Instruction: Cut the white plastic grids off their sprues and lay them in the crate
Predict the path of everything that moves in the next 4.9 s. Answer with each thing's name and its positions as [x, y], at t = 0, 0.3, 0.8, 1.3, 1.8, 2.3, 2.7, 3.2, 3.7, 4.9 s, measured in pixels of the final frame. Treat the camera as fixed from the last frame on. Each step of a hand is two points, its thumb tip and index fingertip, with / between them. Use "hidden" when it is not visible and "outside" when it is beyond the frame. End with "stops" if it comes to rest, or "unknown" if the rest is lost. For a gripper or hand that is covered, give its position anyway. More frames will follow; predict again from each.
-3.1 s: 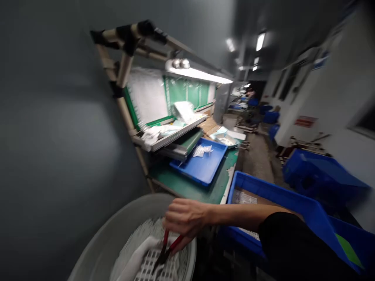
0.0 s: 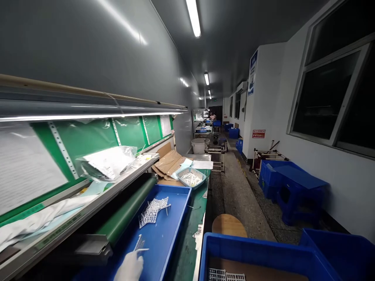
white plastic grid: [138, 246] outside hidden hidden hidden hidden hidden hidden outside hidden
left hand: [140, 258]/[142, 257] outside unknown
right hand: [232, 253]/[232, 243] outside unknown

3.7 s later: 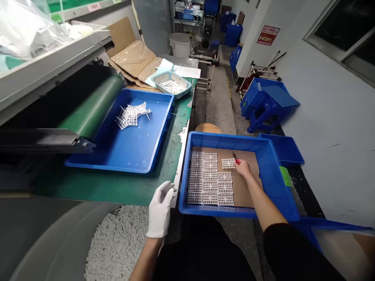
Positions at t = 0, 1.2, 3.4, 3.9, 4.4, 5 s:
red-handled cutting pliers: [236, 159] [193, 175] outside outside [159, 280] [231, 151]
white plastic grid: [229, 163] hidden hidden [223, 169] stops
white plastic grid: hidden [128, 143] outside outside [137, 280] [224, 155]
left hand: [171, 188]/[168, 183] [127, 148]/[113, 137] unknown
right hand: [232, 161]/[234, 163] [193, 179]/[193, 165] unknown

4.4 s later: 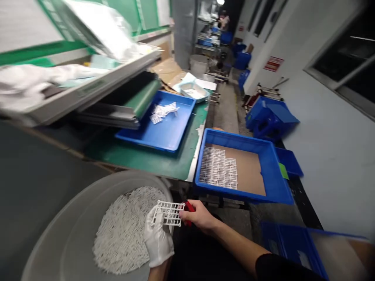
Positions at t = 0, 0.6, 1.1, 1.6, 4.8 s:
red-handled cutting pliers: [189, 208] [239, 147] [238, 155] [209, 152] [251, 171]
white plastic grid: [169, 213] [231, 153] [230, 158] stops
white plastic grid: [156, 118] [156, 118] [156, 118] [163, 135] [245, 184]
right hand: [178, 212]/[181, 213] [237, 145]/[237, 149] [236, 156]/[235, 159] [206, 158]/[206, 147] [250, 170]/[252, 173]

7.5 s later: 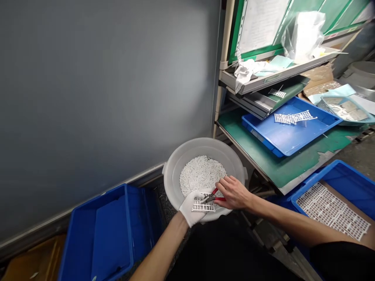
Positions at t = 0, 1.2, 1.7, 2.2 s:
red-handled cutting pliers: [213, 197] outside outside outside
white plastic grid: [203, 202] outside outside hidden
white plastic grid: [278, 94] [278, 94] [278, 94] [294, 95]
left hand: [206, 197]/[214, 189] [324, 181]/[317, 179] [309, 121]/[306, 121] [305, 103]/[297, 91]
right hand: [214, 201]/[218, 189] outside unknown

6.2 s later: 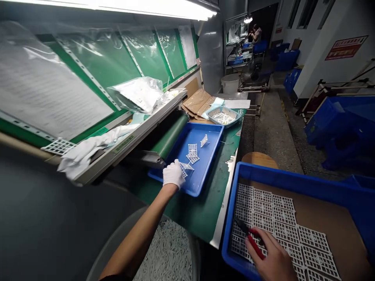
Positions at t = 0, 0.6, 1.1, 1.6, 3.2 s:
white plastic grid: [181, 171] outside hidden hidden outside
left hand: [183, 177]/[178, 164] outside unknown

